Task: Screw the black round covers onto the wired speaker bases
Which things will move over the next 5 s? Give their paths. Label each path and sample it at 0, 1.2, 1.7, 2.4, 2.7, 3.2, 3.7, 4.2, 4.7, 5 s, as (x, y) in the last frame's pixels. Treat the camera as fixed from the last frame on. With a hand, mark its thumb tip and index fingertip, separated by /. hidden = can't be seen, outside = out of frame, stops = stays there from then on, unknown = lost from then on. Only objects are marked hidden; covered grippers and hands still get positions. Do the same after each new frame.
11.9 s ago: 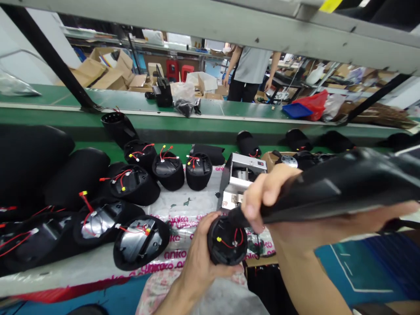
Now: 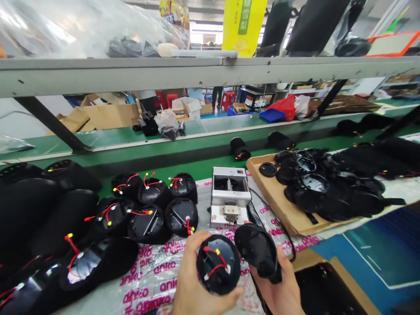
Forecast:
black wired speaker base: (218, 264) (210, 256) (212, 256) (212, 260) (211, 256) (212, 256) (211, 259) (210, 257) stops
black round cover with strap: (257, 249) (247, 242) (237, 227) (236, 249) (242, 246) (238, 248) (239, 251) (233, 255) (233, 250) (240, 251)
left hand: (230, 281)/(207, 236) (222, 254)/(223, 250) (216, 247)/(223, 247) (217, 248)/(224, 248) (220, 249)/(225, 250) (218, 250)/(222, 250) (212, 251)/(221, 255) (214, 253)/(218, 258) (219, 255)/(221, 257) (220, 253)/(226, 255)
right hand: (271, 244)/(242, 238) (268, 234)/(238, 230) (257, 220)/(226, 217) (258, 261)/(226, 226) (260, 240)/(228, 220) (256, 246)/(230, 222) (255, 250)/(230, 223) (248, 270)/(230, 225) (247, 257)/(230, 223) (256, 256)/(234, 222)

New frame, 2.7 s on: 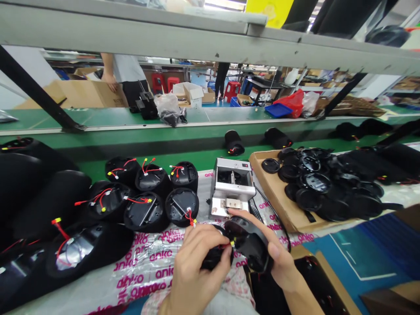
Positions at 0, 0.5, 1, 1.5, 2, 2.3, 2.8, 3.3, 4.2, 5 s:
black round cover with strap: (248, 242) (244, 243) (245, 247) (237, 251) (239, 246) (244, 246) (236, 250) (216, 250) (215, 251) (213, 254)
left hand: (223, 243)/(229, 245) (220, 243)/(226, 245) (215, 245)/(224, 249) (217, 247)/(222, 252) (221, 249)/(224, 252) (222, 247)/(230, 250) (220, 243)/(224, 253) (197, 248)/(204, 222) (195, 247)/(200, 235) (192, 249)/(197, 238)
right hand: (270, 238)/(232, 214) (265, 244)/(234, 216) (263, 248)/(234, 217) (255, 268)/(235, 219) (255, 255)/(235, 218) (263, 254)/(239, 216) (250, 280)/(234, 224) (201, 295)/(220, 220) (231, 251)/(230, 233) (229, 258)/(227, 237)

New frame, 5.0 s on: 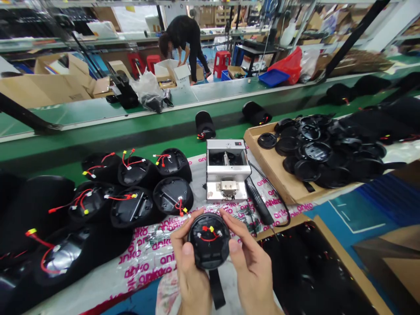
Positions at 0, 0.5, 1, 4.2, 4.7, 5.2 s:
black electric screwdriver: (259, 201) (259, 201) (259, 201) hidden (360, 233) (354, 219)
black wired speaker base: (209, 242) (210, 240) (209, 241) (212, 239) (162, 309) (151, 309)
black round cover with strap: (209, 240) (210, 237) (209, 239) (215, 237) outside outside
left hand: (186, 239)/(192, 226) (199, 211)/(216, 213) (205, 208)/(227, 219) (207, 210)/(226, 222) (137, 271)/(183, 281) (112, 302)/(166, 281)
right hand: (226, 241)/(222, 222) (226, 235)/(223, 214) (248, 216)/(240, 211) unknown

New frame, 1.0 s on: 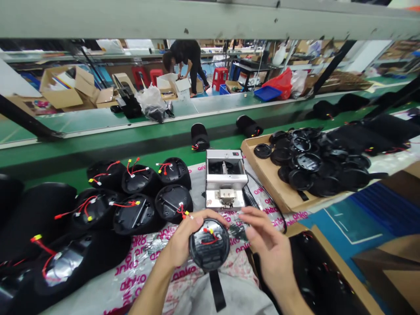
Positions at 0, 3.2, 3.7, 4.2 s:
black electric screwdriver: (251, 200) hidden (340, 235) (334, 222)
black wired speaker base: (209, 246) (212, 245) (166, 309) (155, 310)
black round cover with strap: (209, 244) (214, 243) outside outside
left hand: (205, 214)/(226, 225) (208, 216)/(225, 228) (142, 273)/(186, 283) (119, 303)/(169, 284)

